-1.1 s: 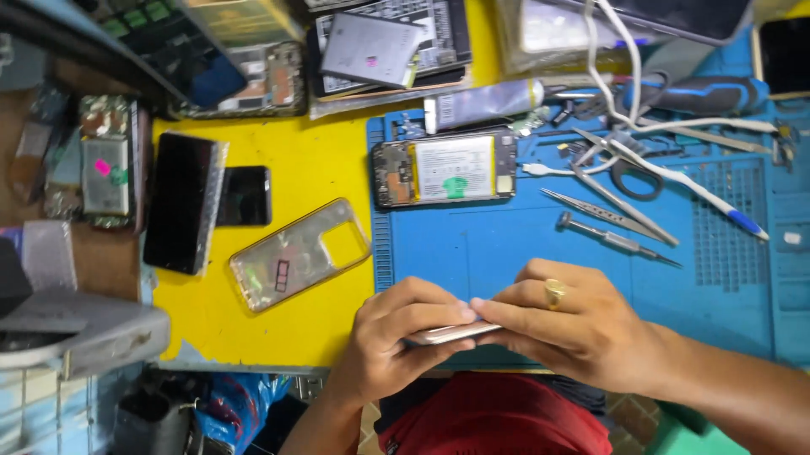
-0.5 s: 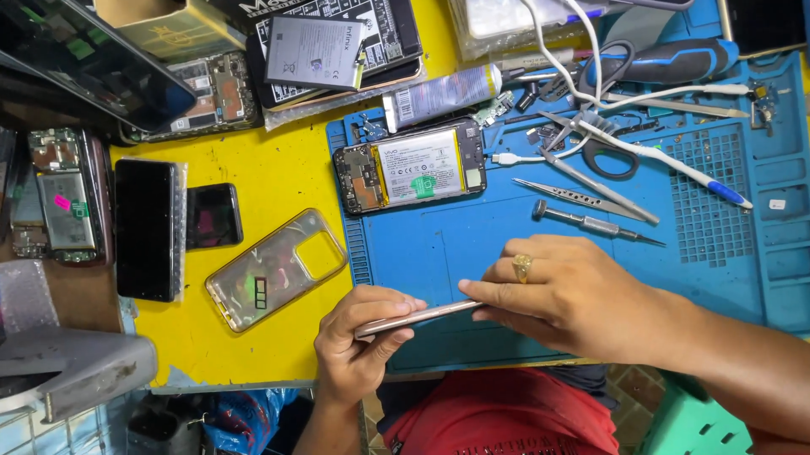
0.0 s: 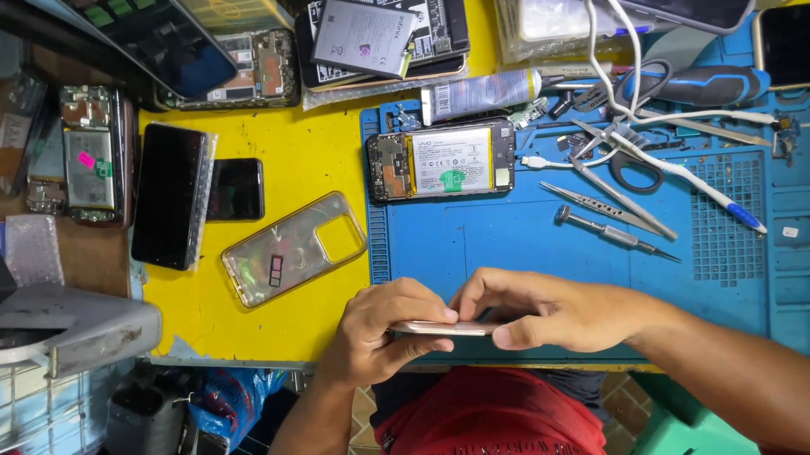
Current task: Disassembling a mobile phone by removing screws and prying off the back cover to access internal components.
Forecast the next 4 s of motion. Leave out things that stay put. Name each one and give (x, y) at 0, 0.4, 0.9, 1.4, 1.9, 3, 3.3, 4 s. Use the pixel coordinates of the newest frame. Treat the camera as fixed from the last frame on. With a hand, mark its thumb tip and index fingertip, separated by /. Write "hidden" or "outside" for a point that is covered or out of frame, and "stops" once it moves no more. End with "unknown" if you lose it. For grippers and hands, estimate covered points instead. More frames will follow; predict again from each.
rose-gold smartphone with black screen: (449, 329) (458, 333) (485, 278) (516, 271) (506, 275) (511, 269) (515, 268) (513, 278)
small black SIM tray: (276, 270) (276, 270) (290, 267) (306, 262) (457, 259) (441, 262) stops
left hand: (448, 346)/(450, 319) (457, 352)/(460, 323) (276, 268)/(272, 249) (323, 269)/(319, 253) (441, 265)/(429, 261) (442, 273)/(427, 276) (453, 271)/(437, 267) (445, 265)/(455, 250)
right hand: (493, 336)/(462, 326) (496, 338)/(468, 325) (498, 283)/(463, 251) (513, 263)/(490, 245) (498, 270)/(483, 256) (503, 273)/(497, 242) (506, 271)/(500, 235) (502, 274)/(491, 240)

